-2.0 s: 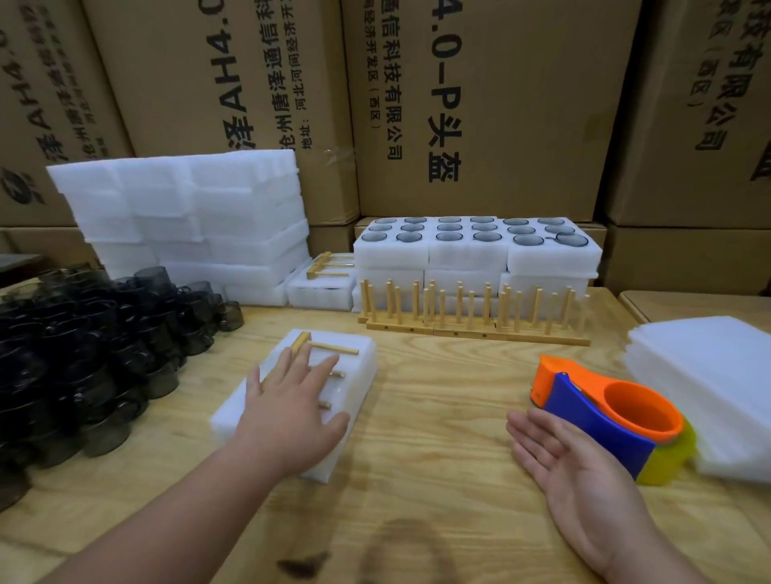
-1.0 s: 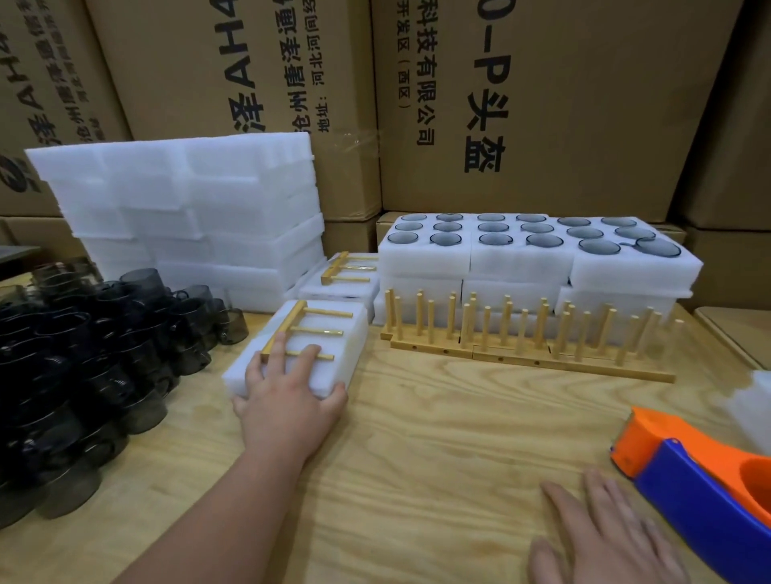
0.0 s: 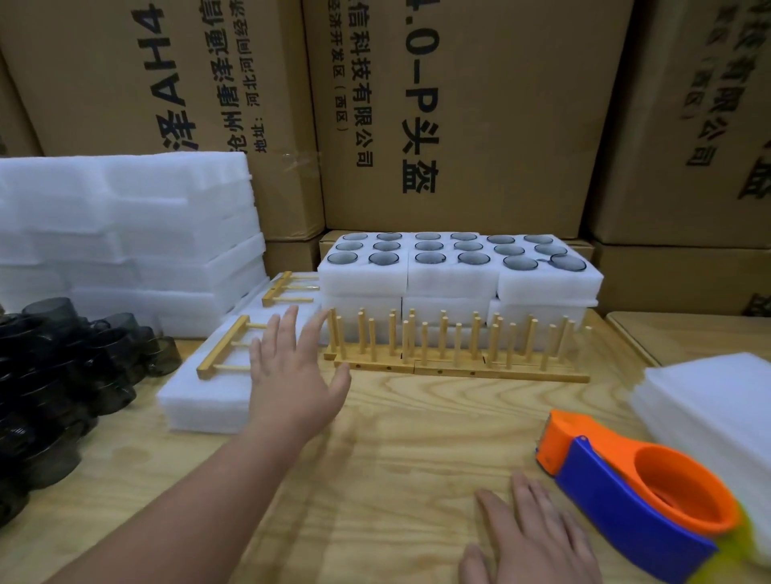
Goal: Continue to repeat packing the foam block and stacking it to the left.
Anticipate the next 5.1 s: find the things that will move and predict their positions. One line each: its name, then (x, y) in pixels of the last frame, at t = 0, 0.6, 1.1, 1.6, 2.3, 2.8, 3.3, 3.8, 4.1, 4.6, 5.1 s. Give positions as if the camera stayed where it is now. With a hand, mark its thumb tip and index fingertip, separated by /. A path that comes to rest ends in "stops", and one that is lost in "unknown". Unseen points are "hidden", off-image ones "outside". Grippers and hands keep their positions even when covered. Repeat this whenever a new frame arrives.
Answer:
foam block with six glass cups: (366, 261) (371, 257) (372, 257) (367, 214) (463, 362) (465, 477) (502, 574) (483, 557) (478, 557) (478, 564) (474, 574)
left hand: (343, 363)/(322, 309) (367, 296)/(374, 256) (364, 280)/(374, 263) (367, 249)/(371, 228) (487, 428)/(480, 372) (500, 572)/(495, 494) outside (410, 389)/(409, 383) (434, 386)/(434, 399) (372, 389)/(400, 398) (383, 457)/(395, 462)
right hand: (449, 528)/(462, 451) outside/(475, 565) outside/(476, 546) outside/(478, 537) (502, 498)/(491, 468) (576, 510)/(538, 487) (557, 511)/(536, 476) (567, 508)/(534, 483) (565, 512)/(533, 487) (571, 512)/(546, 504) (566, 518)/(546, 514)

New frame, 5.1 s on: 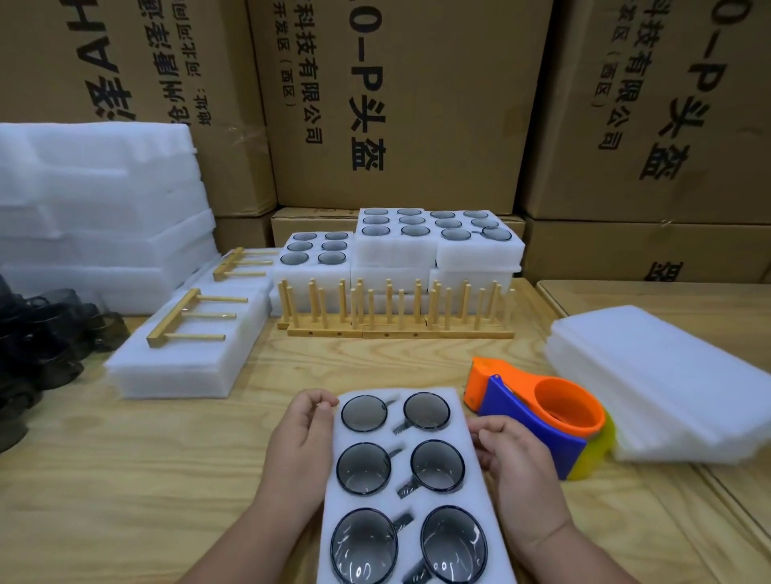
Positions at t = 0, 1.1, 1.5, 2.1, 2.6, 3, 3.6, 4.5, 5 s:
foam block with six glass cups: (404, 488) (405, 495) (409, 495) (412, 494) (420, 556) (420, 572) (421, 566) (422, 581) outside
thin white foam sheet: (663, 359) (662, 367) (665, 361) (576, 355) (441, 448) (424, 454) (409, 451) (414, 468) (418, 472)
left hand: (327, 402)/(338, 406) (330, 403)/(343, 398) (330, 404)/(342, 400) (331, 403)/(344, 400) (332, 403)/(345, 404) (334, 406)/(346, 403) (335, 405)/(342, 391) (327, 413)/(333, 408) (318, 359)/(320, 354)
right hand: (479, 439)/(461, 435) (660, 377)/(717, 329) (671, 366)/(749, 329) (650, 329)/(608, 349) (489, 439)/(491, 455) (485, 431)/(466, 421) (494, 410)/(464, 417) (487, 416)/(469, 419) (495, 418)/(472, 416)

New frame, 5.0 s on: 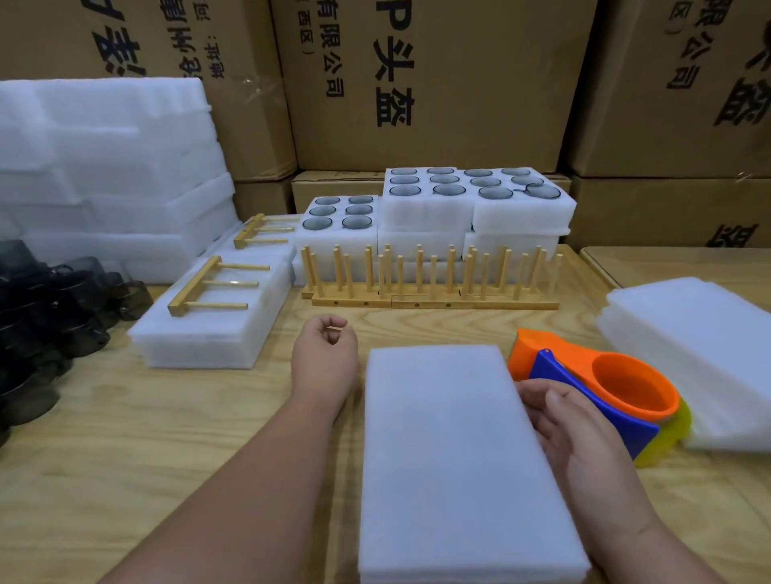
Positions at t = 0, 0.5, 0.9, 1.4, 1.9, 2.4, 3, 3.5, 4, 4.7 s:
thin white foam sheet: (455, 452) (448, 422) (446, 431) (453, 451) (450, 454) (450, 450) (454, 454) (449, 449) (452, 449) (453, 463)
wooden three-peg rack: (351, 296) (350, 291) (329, 294) (337, 303) (457, 330) (442, 324) (453, 406) (429, 350) (436, 411) (462, 403)
left hand: (345, 329)/(346, 324) (359, 303)/(363, 281) (330, 296)/(335, 288) (330, 285)/(313, 252) (451, 314)/(455, 306) (439, 288)/(443, 256) (452, 336)/(468, 328) (455, 301)/(417, 285) (459, 340)/(402, 322) (467, 380)/(457, 386)
right hand: (543, 396)/(516, 393) (541, 393)/(505, 391) (537, 385)/(503, 389) (539, 385)/(500, 391) (537, 382)/(499, 394) (538, 380)/(498, 390) (539, 381)/(500, 390) (539, 381)/(498, 392) (539, 381)/(500, 394) (503, 401)/(502, 381)

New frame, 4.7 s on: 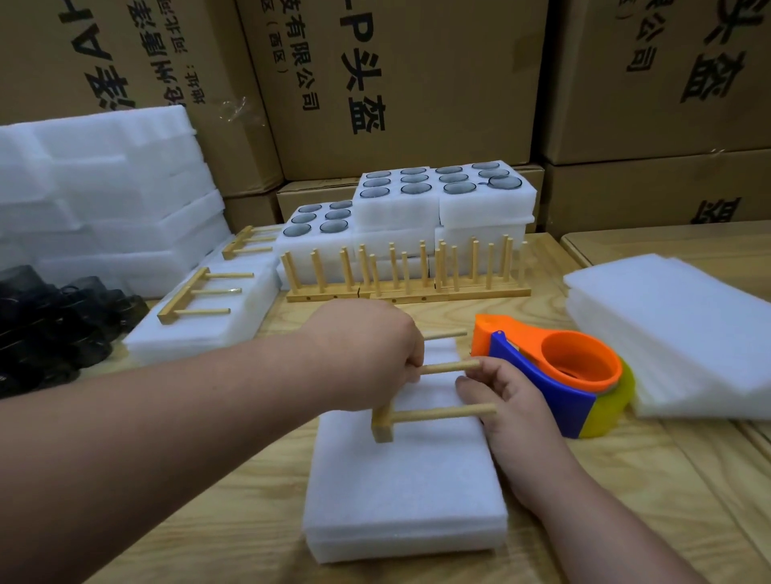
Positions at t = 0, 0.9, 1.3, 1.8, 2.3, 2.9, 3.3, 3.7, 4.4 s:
thin white foam sheet: (404, 440) (401, 428) (403, 420) (400, 422) (398, 422) (391, 417) stops
wooden three-peg rack: (416, 385) (391, 393) stops
orange and blue tape dispenser: (554, 372) (554, 372) (554, 372) (554, 372) (531, 364) (530, 306) (511, 282) (519, 282) (509, 283)
left hand: (415, 363)/(408, 369) (336, 394)/(336, 355) (342, 405)/(343, 347) (343, 420)/(347, 346) (333, 390)/(347, 348) (300, 333)/(312, 308) (354, 281)/(359, 252) (353, 309)/(359, 304) (359, 280)/(362, 218)
right hand: (455, 381)/(455, 363) (450, 372)/(439, 344) (457, 378)/(442, 346) (466, 378)/(453, 359) (518, 384)/(555, 380) (506, 358)/(542, 354) (488, 335)/(500, 310) (482, 324)/(501, 324) (488, 334)/(502, 313)

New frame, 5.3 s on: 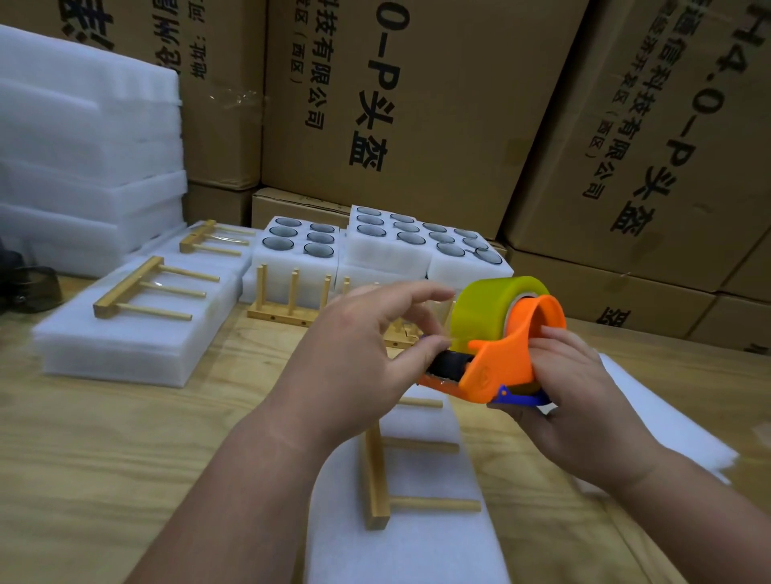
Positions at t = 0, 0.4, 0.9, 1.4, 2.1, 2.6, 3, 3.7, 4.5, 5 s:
orange and blue tape dispenser: (496, 341) (492, 332) (552, 341) (537, 357) (520, 323) (479, 304) (502, 311) (495, 331) (522, 389) (516, 427)
left hand: (442, 339)/(456, 295) (440, 322)/(444, 321) (391, 276)/(392, 271) (271, 362)/(270, 348) (287, 431)/(285, 444) (291, 441)/(291, 464) (291, 433)/(290, 457) (306, 456)/(306, 481) (434, 438)/(391, 330) (494, 472)/(450, 379)
right hand: (491, 400)/(494, 374) (486, 385)/(499, 374) (549, 385)/(555, 374) (579, 387)/(557, 335) (506, 268)/(520, 282) (435, 248)/(475, 258) (461, 240)/(491, 261) (457, 285)/(489, 293) (488, 342)/(509, 352) (491, 390)/(511, 406)

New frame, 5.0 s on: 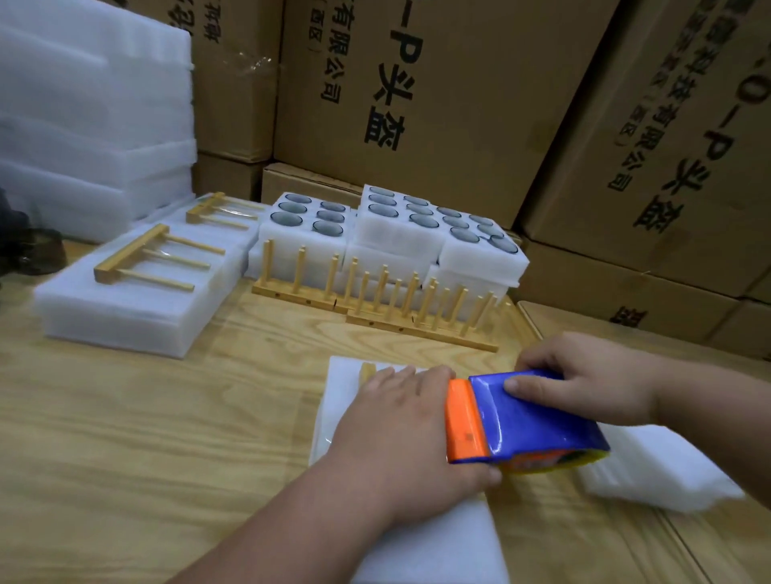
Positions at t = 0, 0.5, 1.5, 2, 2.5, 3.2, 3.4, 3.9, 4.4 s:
orange and blue tape dispenser: (524, 421) (517, 421) (551, 451) (544, 447) (537, 442) (519, 459) (514, 461) (590, 443) (486, 400)
left hand: (497, 466)/(457, 368) (496, 465)/(446, 341) (501, 480)/(459, 385) (507, 487)/(465, 397) (505, 490)/(457, 389) (501, 488)/(461, 392) (505, 491)/(465, 395) (503, 491)/(458, 388) (508, 521)/(460, 386)
right hand: (500, 382)/(520, 399) (554, 458)/(497, 373) (585, 472)/(511, 411) unknown

